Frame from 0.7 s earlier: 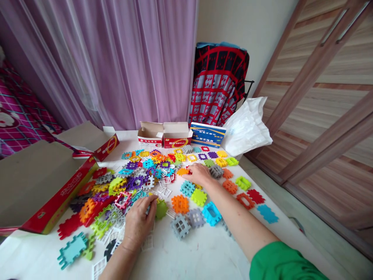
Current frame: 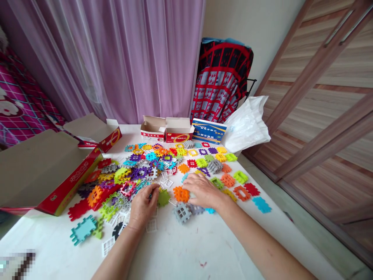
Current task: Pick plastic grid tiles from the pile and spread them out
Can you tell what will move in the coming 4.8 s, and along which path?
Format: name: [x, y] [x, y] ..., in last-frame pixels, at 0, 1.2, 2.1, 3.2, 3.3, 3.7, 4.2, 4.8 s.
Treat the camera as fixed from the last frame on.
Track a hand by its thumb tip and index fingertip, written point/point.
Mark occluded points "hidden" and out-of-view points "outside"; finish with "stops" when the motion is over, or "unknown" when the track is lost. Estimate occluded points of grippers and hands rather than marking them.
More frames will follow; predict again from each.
teal grid tile: hidden hidden hidden [145, 193] [145, 193] [140, 192] [149, 184] [147, 186]
left hand: [157, 189]/[159, 187] [156, 189]/[158, 187] [147, 185]/[149, 182] [120, 189]/[124, 187] [120, 189]/[124, 187] [119, 189]/[124, 186] [130, 190]/[133, 186] [144, 189]/[143, 193]
right hand: [188, 201]/[183, 193] [181, 199]/[178, 188] [191, 205]/[185, 204] [167, 192]/[162, 190] [155, 190]/[149, 186] [141, 191]/[139, 188] [154, 179]/[154, 182] [154, 189]/[152, 183]

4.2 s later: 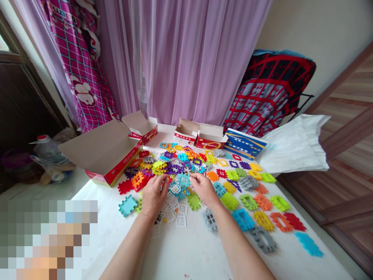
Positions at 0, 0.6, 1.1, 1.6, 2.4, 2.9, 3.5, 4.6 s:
teal grid tile: [184, 180] [184, 181] [187, 187] [199, 181] [220, 187] [218, 187] hidden [221, 187]
blue square frame tile: hidden hidden hidden hidden hidden hidden [191, 166] [219, 175]
left hand: [169, 180]/[170, 178] [183, 183]/[178, 187] [186, 189]/[181, 194] [183, 184]/[180, 185] [177, 180]/[175, 181] [162, 175]/[161, 178] [165, 177]/[165, 179] [164, 177]/[163, 179]
right hand: [189, 177]/[187, 180] [189, 186]/[187, 180] [183, 194]/[186, 181] [201, 189]/[203, 175] [223, 192]/[222, 180] [221, 184]/[216, 179] [193, 174]/[191, 164] [220, 183]/[221, 171]

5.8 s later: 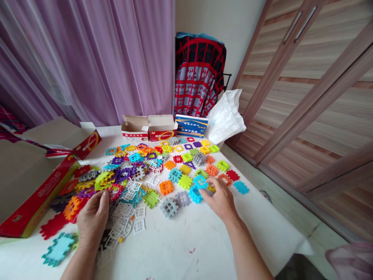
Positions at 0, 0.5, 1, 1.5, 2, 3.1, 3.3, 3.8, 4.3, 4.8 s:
blue square frame tile: [200, 182] [194, 172] [173, 168] [168, 173] [188, 167] [187, 167] [186, 168] [171, 171] [157, 171] [156, 167]
left hand: [108, 193]/[108, 194] [108, 194]/[108, 194] [109, 193]/[110, 194] [108, 193]/[111, 194] [108, 194]/[110, 194] [112, 192]/[112, 192] [114, 190]/[114, 191] [113, 202]/[114, 200] stops
right hand: [202, 188]/[206, 181] [197, 178]/[199, 174] [175, 173]/[178, 169] [173, 177]/[174, 170] [191, 172]/[194, 169] [189, 173]/[191, 168] [190, 173]/[192, 168] [174, 175]/[174, 170] [160, 172]/[161, 169] [161, 165]/[166, 169]

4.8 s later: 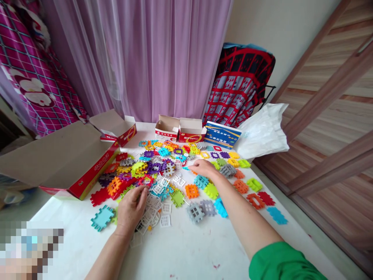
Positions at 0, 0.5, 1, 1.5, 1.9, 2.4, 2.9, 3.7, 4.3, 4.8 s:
blue grid tile: [164, 152] [164, 152] [164, 152] [164, 152] [164, 152] [173, 154] [176, 155] [180, 157] [189, 164] [189, 172]
right hand: [190, 167]/[194, 171] [192, 165]/[197, 169] [189, 177]/[192, 175] [189, 173]/[187, 170] [171, 154]/[163, 148] [178, 158]/[171, 152] [194, 177]/[186, 171] [182, 161]/[185, 158] [190, 170]/[194, 164] [187, 176]/[195, 174]

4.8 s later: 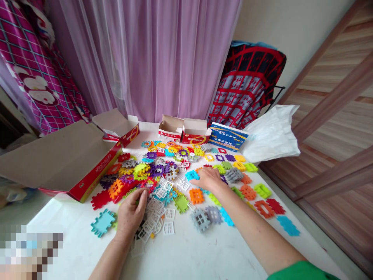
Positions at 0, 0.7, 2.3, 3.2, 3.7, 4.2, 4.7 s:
solid blue tile: hidden hidden [186, 157] [228, 148] [216, 147] [223, 151] [260, 182]
right hand: [191, 180]/[199, 177] [187, 171]/[186, 166] [184, 160]/[190, 156] [224, 151]/[228, 148] [212, 151]/[217, 148] [222, 156]/[222, 151] [263, 184]/[255, 180]

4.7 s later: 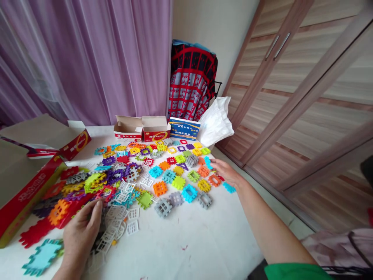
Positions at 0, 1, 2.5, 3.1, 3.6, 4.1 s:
solid blue tile: [208, 163] [229, 185] [230, 188] stops
solid turquoise tile: hidden hidden hidden hidden [137, 159] [122, 200]
left hand: [101, 203]/[102, 201] [103, 204]/[101, 202] [97, 202]/[103, 201] [98, 204]/[103, 202] [102, 204]/[106, 201] [107, 201]/[119, 203]
right hand: [209, 164]/[205, 162] [229, 188]/[231, 184] [133, 164]/[130, 164] [124, 159]/[127, 156] [145, 157]/[139, 158] [136, 193]/[126, 197]

